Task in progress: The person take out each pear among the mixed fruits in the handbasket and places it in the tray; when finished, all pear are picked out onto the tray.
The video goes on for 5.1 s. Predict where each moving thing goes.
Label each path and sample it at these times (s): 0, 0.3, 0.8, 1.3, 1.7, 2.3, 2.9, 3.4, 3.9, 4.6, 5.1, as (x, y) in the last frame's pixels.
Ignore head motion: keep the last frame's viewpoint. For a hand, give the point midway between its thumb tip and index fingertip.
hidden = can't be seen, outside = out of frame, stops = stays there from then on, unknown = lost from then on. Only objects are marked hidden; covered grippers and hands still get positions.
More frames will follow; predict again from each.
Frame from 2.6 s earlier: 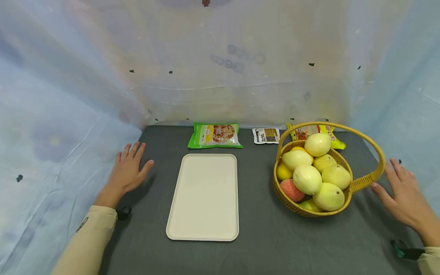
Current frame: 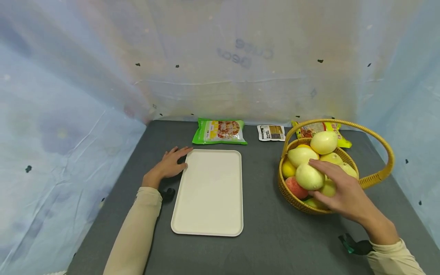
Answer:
pale yellow-green pear: (310, 176) (311, 175) (298, 164) (272, 158) (249, 153) (216, 150) (201, 152) (201, 155) stops
right hand: (309, 179) (310, 177) (299, 167) (272, 160) (247, 153) (213, 149) (196, 150) (196, 153) (193, 151) (210, 162) (252, 179)

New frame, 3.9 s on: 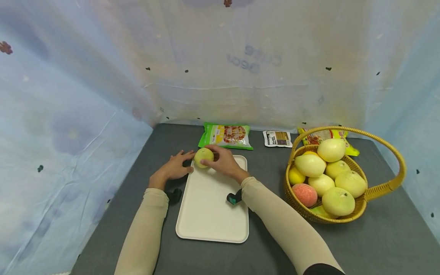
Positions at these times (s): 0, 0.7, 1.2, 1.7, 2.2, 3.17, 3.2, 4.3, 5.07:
pale yellow-green pear: (338, 202) (338, 202) (338, 202) (338, 202) (338, 202) (336, 203) (336, 203) (291, 174) (251, 157)
right hand: (199, 155) (216, 166) (260, 184) (313, 192) (335, 196) (331, 203) (331, 202) (289, 175) (248, 156)

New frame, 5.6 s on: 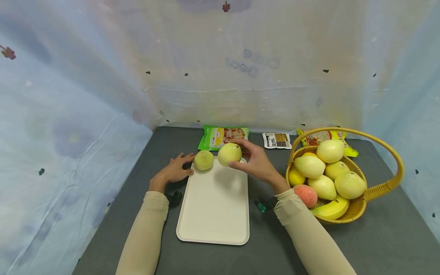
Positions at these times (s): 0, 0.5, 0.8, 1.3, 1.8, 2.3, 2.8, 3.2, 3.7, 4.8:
pale yellow-green pear: (230, 155) (224, 160) (223, 162) stops
right hand: (227, 153) (220, 157) (219, 159) (218, 159) (223, 163) (238, 174) (290, 182) (311, 174) (306, 164) (303, 169)

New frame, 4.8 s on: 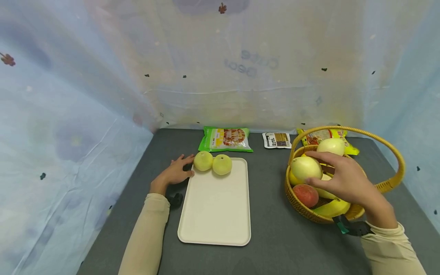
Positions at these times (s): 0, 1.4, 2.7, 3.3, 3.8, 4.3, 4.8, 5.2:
pale yellow-green pear: (306, 170) (211, 178) (201, 182) stops
right hand: (303, 168) (209, 178) (202, 181) (253, 182) (313, 177) (336, 175) (342, 180) (336, 175)

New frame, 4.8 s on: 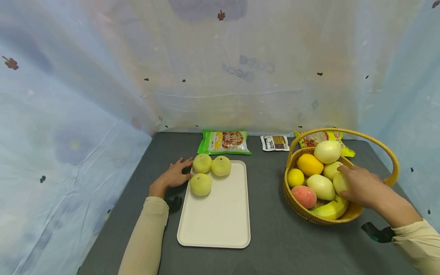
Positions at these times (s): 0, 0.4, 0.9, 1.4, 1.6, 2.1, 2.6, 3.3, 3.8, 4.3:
pale yellow-green pear: (345, 183) (341, 180) (314, 181) (276, 185) (261, 186) (233, 184) (223, 185) stops
right hand: (339, 181) (333, 176) (309, 181) (270, 184) (256, 186) (229, 185) (219, 185) (218, 186) (241, 188) (293, 187)

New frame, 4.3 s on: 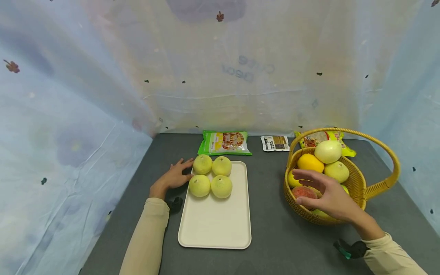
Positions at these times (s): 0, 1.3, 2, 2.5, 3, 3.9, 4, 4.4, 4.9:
pale yellow-green pear: hidden (323, 188) (325, 188) (324, 187) (325, 184) (286, 196) (279, 198) (251, 206) (223, 210)
right hand: (293, 187) (317, 189) (317, 188) (319, 187) (320, 183) (282, 197) (274, 199) (246, 206) (217, 211)

